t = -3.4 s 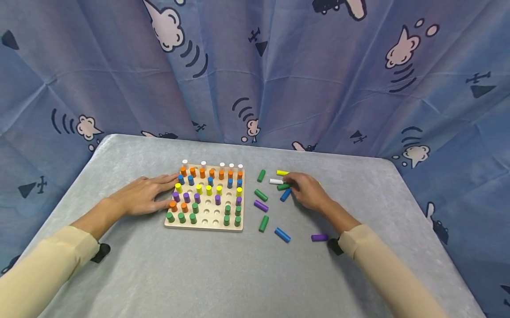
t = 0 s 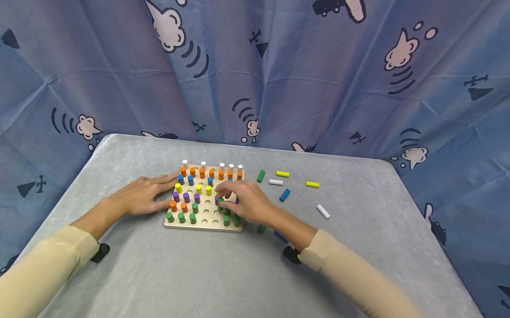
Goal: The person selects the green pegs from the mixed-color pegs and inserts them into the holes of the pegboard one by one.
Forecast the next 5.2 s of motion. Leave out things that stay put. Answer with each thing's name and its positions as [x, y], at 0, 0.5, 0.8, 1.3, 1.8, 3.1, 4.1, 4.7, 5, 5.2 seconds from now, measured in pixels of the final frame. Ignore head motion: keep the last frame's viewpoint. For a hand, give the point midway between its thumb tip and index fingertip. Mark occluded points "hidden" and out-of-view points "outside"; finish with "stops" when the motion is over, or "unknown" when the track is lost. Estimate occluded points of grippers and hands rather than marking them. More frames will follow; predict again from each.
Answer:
right hand: [227, 199] [223, 202] [222, 203] [219, 207] [237, 193] [272, 196] [277, 190] [275, 187] [270, 186] [263, 188]

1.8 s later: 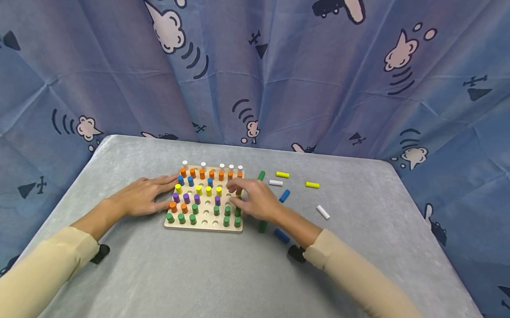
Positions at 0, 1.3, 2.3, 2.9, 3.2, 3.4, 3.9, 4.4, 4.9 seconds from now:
green peg: [261, 196] [261, 196] [264, 193] [265, 193] [260, 191] [253, 193] [238, 199] [222, 208] [217, 217]
right hand: [237, 194] [272, 197] [277, 190] [275, 188] [270, 187] [263, 188] [247, 194] [230, 203] [225, 212]

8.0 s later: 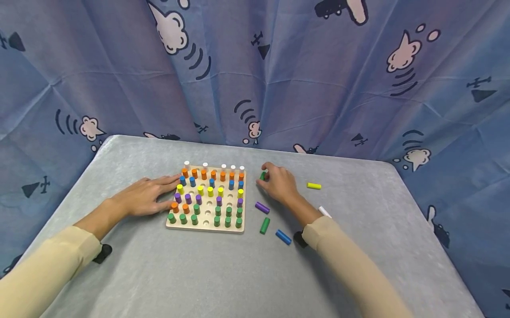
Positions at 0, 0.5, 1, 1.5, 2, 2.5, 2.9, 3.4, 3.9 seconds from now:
green peg: [263, 176] [263, 175] [262, 175] [264, 177] [264, 182] [264, 190] [259, 195] [255, 192] [243, 186]
right hand: [268, 175] [269, 174] [272, 174] [275, 172] [275, 176] [271, 185] [266, 191] [262, 188] [250, 181]

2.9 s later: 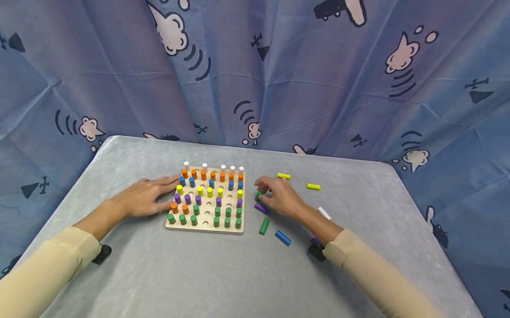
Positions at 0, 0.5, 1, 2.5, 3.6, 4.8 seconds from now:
green peg: [258, 195] [255, 193] [242, 187] [208, 206] [206, 209] [207, 210]
right hand: [265, 191] [261, 188] [249, 182] [214, 200] [211, 205] [255, 197]

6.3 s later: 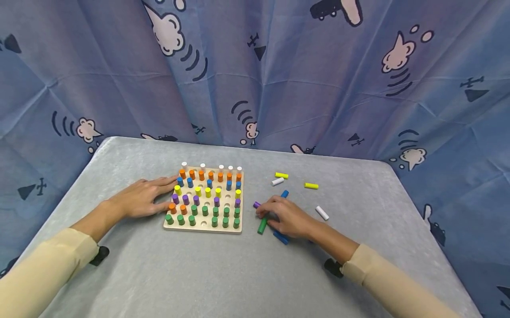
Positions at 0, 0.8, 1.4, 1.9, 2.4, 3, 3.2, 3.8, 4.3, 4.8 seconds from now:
green peg: [262, 225] [260, 221] [257, 219] [254, 218] [253, 210] [237, 203] [229, 205] [208, 211] [203, 219] [203, 219]
right hand: [270, 218] [270, 217] [266, 213] [261, 215] [259, 206] [243, 199] [235, 200] [213, 208] [207, 214] [206, 215]

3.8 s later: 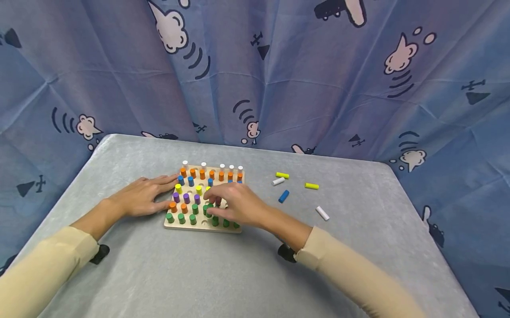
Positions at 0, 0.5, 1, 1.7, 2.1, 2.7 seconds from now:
green peg: [210, 210] [205, 218] stops
right hand: [215, 207] [208, 214] [208, 215] [227, 204] [253, 197] unknown

